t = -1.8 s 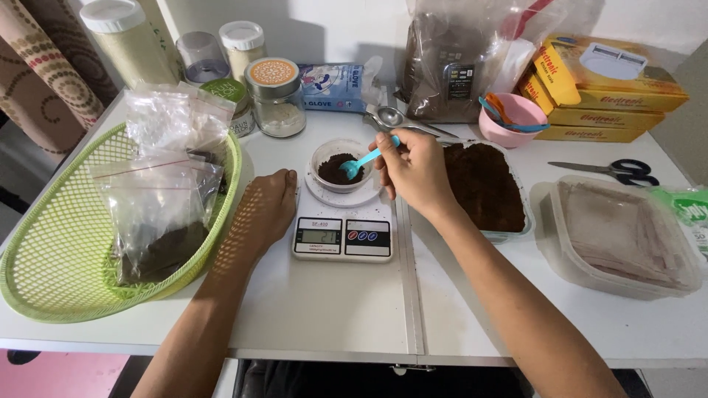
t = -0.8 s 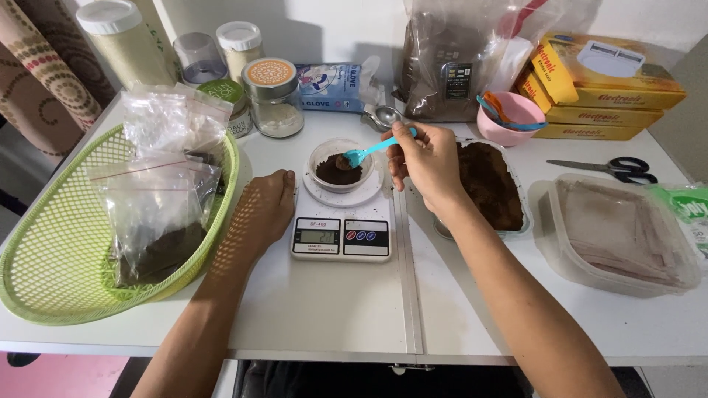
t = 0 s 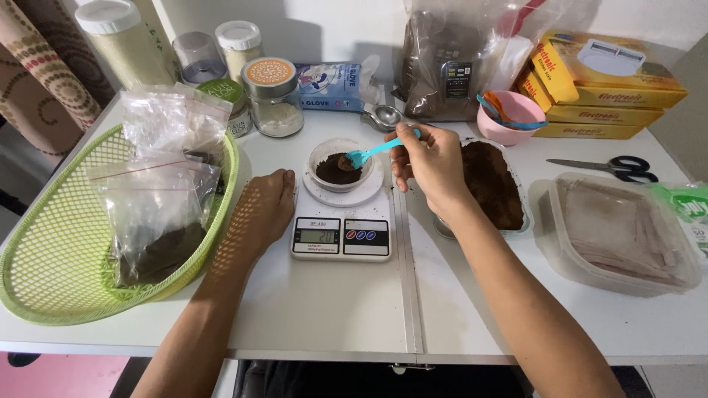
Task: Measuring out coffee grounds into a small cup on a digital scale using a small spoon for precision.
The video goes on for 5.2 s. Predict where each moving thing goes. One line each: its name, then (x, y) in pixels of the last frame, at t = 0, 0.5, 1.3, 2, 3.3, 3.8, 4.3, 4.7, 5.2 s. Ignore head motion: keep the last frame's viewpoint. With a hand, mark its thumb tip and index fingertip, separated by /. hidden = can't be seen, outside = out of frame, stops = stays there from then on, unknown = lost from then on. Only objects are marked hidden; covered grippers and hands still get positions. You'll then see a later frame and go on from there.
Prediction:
small turquoise measuring spoon: (379, 148) (469, 138) (508, 163) stops
small clear zip bag: hidden hidden hidden hidden (330, 174) (321, 182) (298, 180) (297, 187) (285, 206)
left hand: (288, 166)/(286, 201) (285, 165)/(284, 201) (277, 161)/(279, 193) (286, 162)/(289, 195) (358, 182)/(312, 118) (347, 201)/(326, 147) (333, 202)/(317, 153) (330, 191)/(319, 164) (304, 185)/(301, 183)
right hand: (397, 125)/(384, 139) (498, 116)/(483, 128) (526, 150)/(541, 139) (597, 252)/(596, 248) (339, 164)/(356, 155) (324, 182)/(342, 195) (310, 213)/(284, 185) (354, 156)/(336, 146) (412, 195)/(407, 200)

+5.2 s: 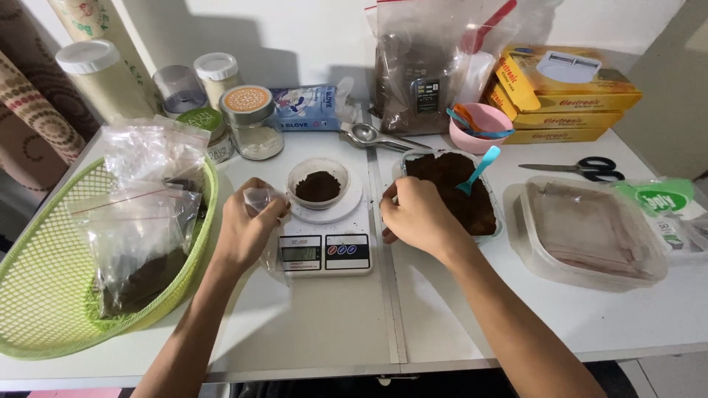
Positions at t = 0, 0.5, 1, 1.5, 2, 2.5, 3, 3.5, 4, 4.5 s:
small turquoise measuring spoon: (479, 170) (479, 170) (479, 170) (479, 170) (483, 157) (467, 174) (479, 144) (351, 162) (358, 177) (348, 174)
small clear zip bag: (267, 227) (266, 229) (268, 231) (269, 228) (263, 211) (267, 190) (269, 182) (271, 191) (284, 195) (287, 193)
left hand: (284, 205)/(282, 203) (283, 203)/(281, 210) (285, 205)/(285, 215) (285, 204)/(285, 214) (285, 203)/(264, 185) (288, 195)/(263, 157) (285, 185)/(276, 151) (292, 194)/(277, 158) (302, 204)/(287, 168) (307, 204)/(288, 168)
right hand: (388, 208)/(386, 212) (374, 215)/(382, 214) (378, 218)/(385, 217) (376, 213)/(382, 214) (470, 162)/(476, 150) (465, 159)/(464, 171) (490, 124)/(487, 158) (360, 152)/(353, 156) (367, 169)/(355, 172) (364, 168)/(351, 169)

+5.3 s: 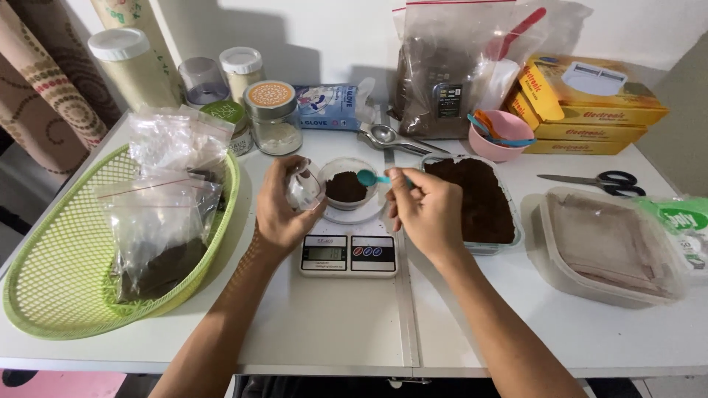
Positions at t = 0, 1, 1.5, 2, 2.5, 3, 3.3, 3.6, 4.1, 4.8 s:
small turquoise measuring spoon: (382, 180) (379, 174) (332, 206) (377, 185) (370, 187) (378, 182) (383, 175) (368, 183) (340, 200) (364, 194)
small clear zip bag: (304, 188) (313, 192) (316, 195) (299, 188) (299, 190) (307, 194) (314, 195) (317, 196) (315, 197) (304, 188)
left hand: (326, 195)/(305, 161) (333, 206)/(314, 166) (336, 206)/(320, 171) (317, 186)/(304, 166) (317, 187)/(306, 168) (327, 197)/(314, 171) (336, 205)/(315, 169) (338, 207)/(318, 170) (336, 208)/(319, 171) (323, 192)/(311, 166)
right hand: (393, 174)/(385, 176) (406, 165)/(389, 168) (339, 211)/(330, 205) (375, 185)/(372, 181) (378, 184)/(369, 186) (392, 176)/(380, 177) (399, 167)/(388, 170) (385, 174)/(372, 176) (351, 205)/(340, 196) (364, 195)/(358, 192)

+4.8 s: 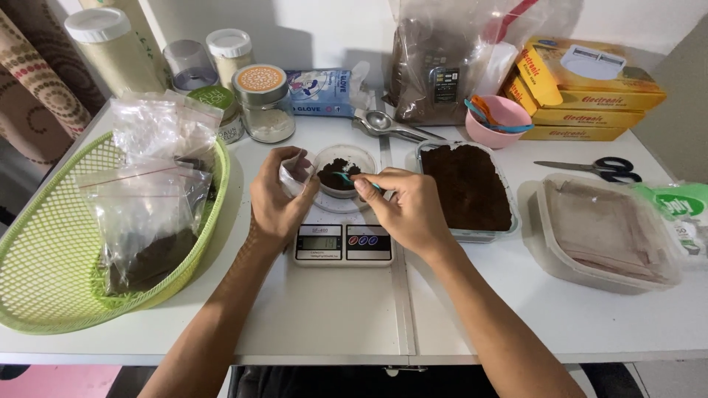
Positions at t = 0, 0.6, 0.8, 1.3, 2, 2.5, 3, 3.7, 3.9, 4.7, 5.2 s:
small turquoise measuring spoon: (358, 181) (365, 166) (360, 172) (374, 178) (389, 159) (348, 176) (375, 164) (363, 175) (358, 186) (358, 177) (372, 181)
small clear zip bag: (295, 176) (292, 172) (292, 171) (288, 172) (301, 179) (314, 189) (290, 173) (300, 178) stops
left hand: (315, 179)/(302, 153) (322, 176)/(305, 153) (322, 179)/(309, 156) (313, 177)/(305, 162) (323, 185)/(310, 157) (339, 194)/(314, 152) (316, 170)/(295, 142) (324, 181)/(313, 153) stops
right hand: (358, 182)/(352, 179) (370, 168)/(366, 163) (365, 172)/(359, 170) (386, 166)/(382, 183) (408, 150)/(395, 156) (363, 170)/(350, 169) (390, 159)/(380, 158) (376, 167)/(367, 170) (368, 170)/(363, 182) (362, 179)/(358, 171) (379, 175)/(375, 181)

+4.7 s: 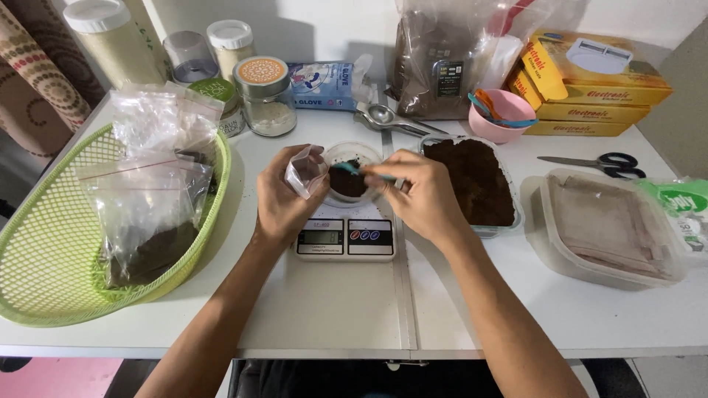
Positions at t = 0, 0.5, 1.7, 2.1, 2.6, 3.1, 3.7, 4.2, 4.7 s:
small turquoise measuring spoon: (362, 171) (376, 176) (328, 180) (376, 160) (362, 153) (365, 163) (347, 175) (358, 158) (365, 179)
small clear plastic cup: (351, 174) (351, 174) (351, 174) (351, 174) (355, 164) (352, 161) (350, 161) (349, 162) (343, 159)
left hand: (330, 178)/(322, 150) (328, 173)/(317, 148) (336, 183)/(326, 155) (328, 177)/(319, 151) (329, 174)/(323, 147) (327, 178)/(319, 139) (331, 177)/(322, 136) (332, 179)/(324, 138) (328, 173)/(313, 139)
right hand: (366, 174)/(361, 166) (383, 169)/(378, 176) (335, 180)/(329, 177) (381, 154)/(380, 154) (372, 164)/(367, 162) (371, 175)/(368, 175) (357, 184)/(351, 183) (369, 172)/(361, 171) (370, 180)/(365, 182)

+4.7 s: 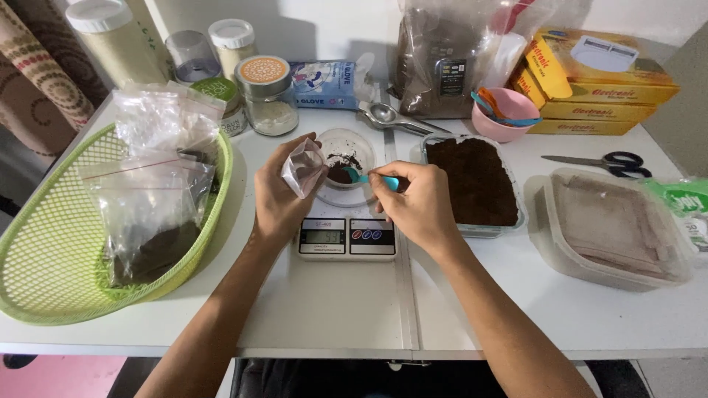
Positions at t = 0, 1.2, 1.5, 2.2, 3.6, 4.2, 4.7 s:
small turquoise measuring spoon: (367, 179) (346, 171) (336, 171) (355, 173) (355, 172) (355, 159) (345, 169)
left hand: (330, 172)/(315, 138) (344, 183)/(322, 152) (339, 180)/(320, 150) (328, 174)/(319, 146) (328, 176)/(322, 146) (327, 175)/(322, 144) (327, 173)/(318, 142)
right hand: (372, 180)/(367, 182) (351, 173)/(345, 168) (351, 179)/(343, 169) (365, 177)/(360, 175) (366, 187)/(358, 184) (368, 170)/(360, 169) (355, 178)/(353, 179)

